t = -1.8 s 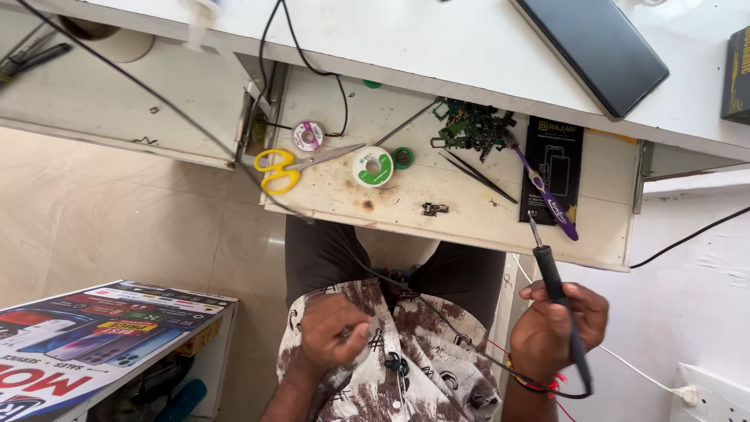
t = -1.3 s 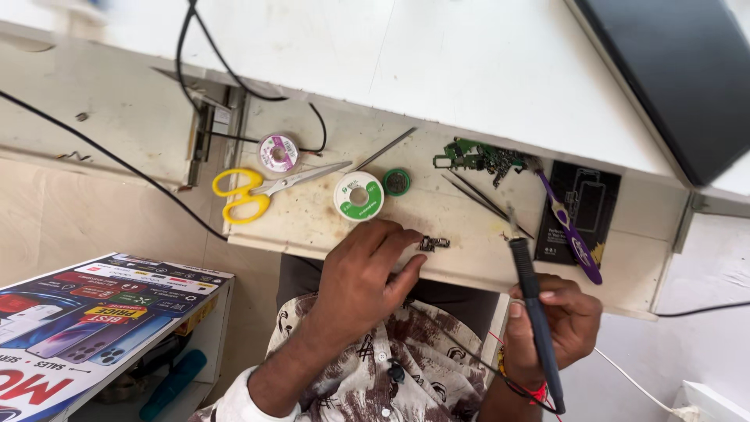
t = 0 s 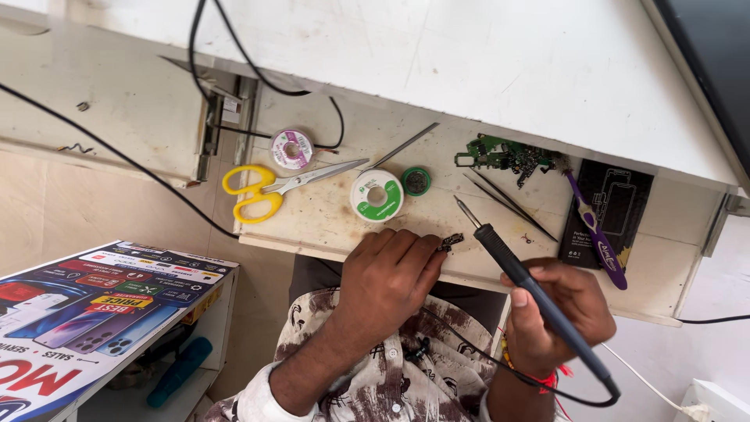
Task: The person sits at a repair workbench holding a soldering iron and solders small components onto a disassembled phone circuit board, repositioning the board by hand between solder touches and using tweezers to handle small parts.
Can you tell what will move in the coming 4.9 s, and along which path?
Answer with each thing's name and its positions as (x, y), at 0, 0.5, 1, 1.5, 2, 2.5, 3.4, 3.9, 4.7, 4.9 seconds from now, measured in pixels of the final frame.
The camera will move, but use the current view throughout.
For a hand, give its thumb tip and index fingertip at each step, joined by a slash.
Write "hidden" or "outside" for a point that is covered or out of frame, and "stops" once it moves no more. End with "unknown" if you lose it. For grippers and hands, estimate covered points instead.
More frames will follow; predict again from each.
dark blue soldering iron: (537, 294) (513, 297) (514, 296) (512, 296) (536, 299) (559, 326) (536, 329) (532, 329) (545, 331) (533, 328)
left hand: (441, 257)/(435, 243) (399, 308)/(389, 309) (409, 301)/(398, 300) (411, 297)/(400, 298) (415, 316)/(402, 316) (431, 279)/(423, 273) (444, 257)/(433, 241) (447, 257)/(435, 243) (445, 258)/(432, 242) (418, 260)/(404, 257)
right hand: (524, 286)/(537, 276) (490, 277)/(508, 266) (490, 277)/(508, 266) (489, 276)/(505, 266) (535, 303)/(533, 284) (564, 333)/(560, 317) (524, 314)/(543, 305) (522, 317)/(542, 307) (535, 320)/(551, 312) (518, 318)/(533, 304)

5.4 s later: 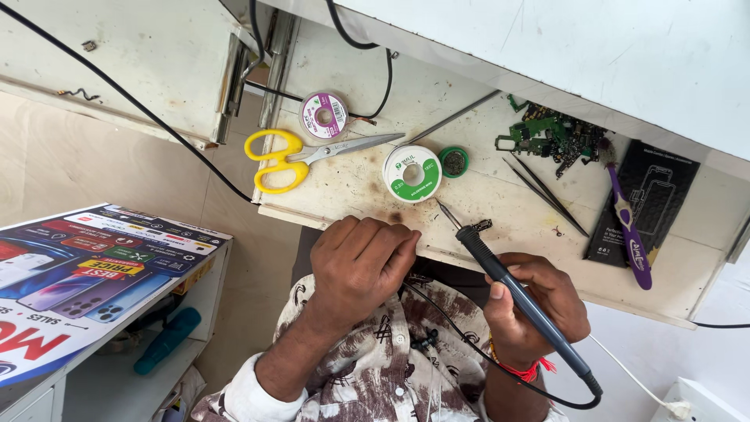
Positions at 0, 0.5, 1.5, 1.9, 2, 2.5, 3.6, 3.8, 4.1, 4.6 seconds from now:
dark blue soldering iron: (517, 292) (519, 295) (552, 291) (566, 325) (559, 322) (554, 324) (540, 321) stops
left hand: (413, 234)/(400, 239) (411, 232)/(400, 238) (410, 233)/(399, 238) (430, 240)/(418, 235) (452, 248)/(441, 233) (476, 245)/(464, 230) (477, 241)/(462, 239) stops
right hand: (499, 273)/(518, 267) (497, 273)/(518, 265) (551, 291)/(546, 275) (561, 320)/(566, 304) (556, 316)/(565, 306) (545, 313)/(561, 307) (530, 311)/(555, 306) stops

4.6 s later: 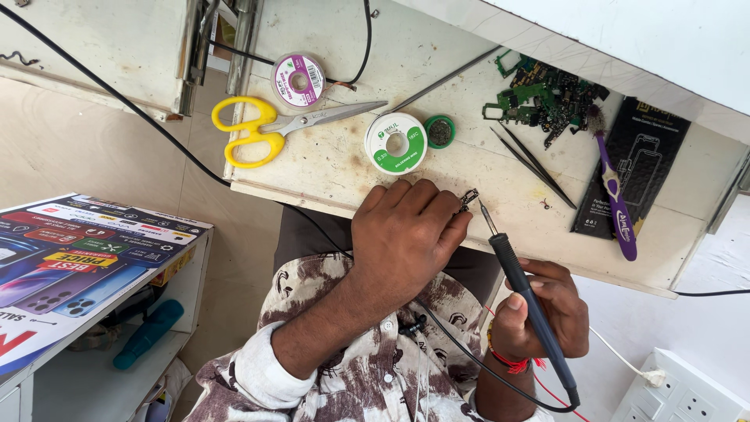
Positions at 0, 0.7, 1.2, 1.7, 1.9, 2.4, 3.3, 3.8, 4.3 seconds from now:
dark blue soldering iron: (527, 300) (530, 294) (529, 292) (530, 293) (533, 294) (548, 293) (572, 299) (515, 301) (519, 304)
left hand: (467, 218)/(445, 214) (468, 217)/(446, 213) (468, 218)/(447, 212) (468, 218)/(446, 212) (468, 217)/(446, 213) (467, 219)/(447, 208) (465, 219)/(459, 215) (451, 212)/(451, 212) (449, 212)/(450, 207)
right hand: (519, 291)/(540, 285) (521, 288)/(543, 279) (520, 282)/(541, 276) (521, 284)/(542, 277) (523, 288)/(544, 279) (553, 295)/(561, 286) (586, 311)/(576, 293) (507, 303)/(533, 300) (517, 309)/(541, 299)

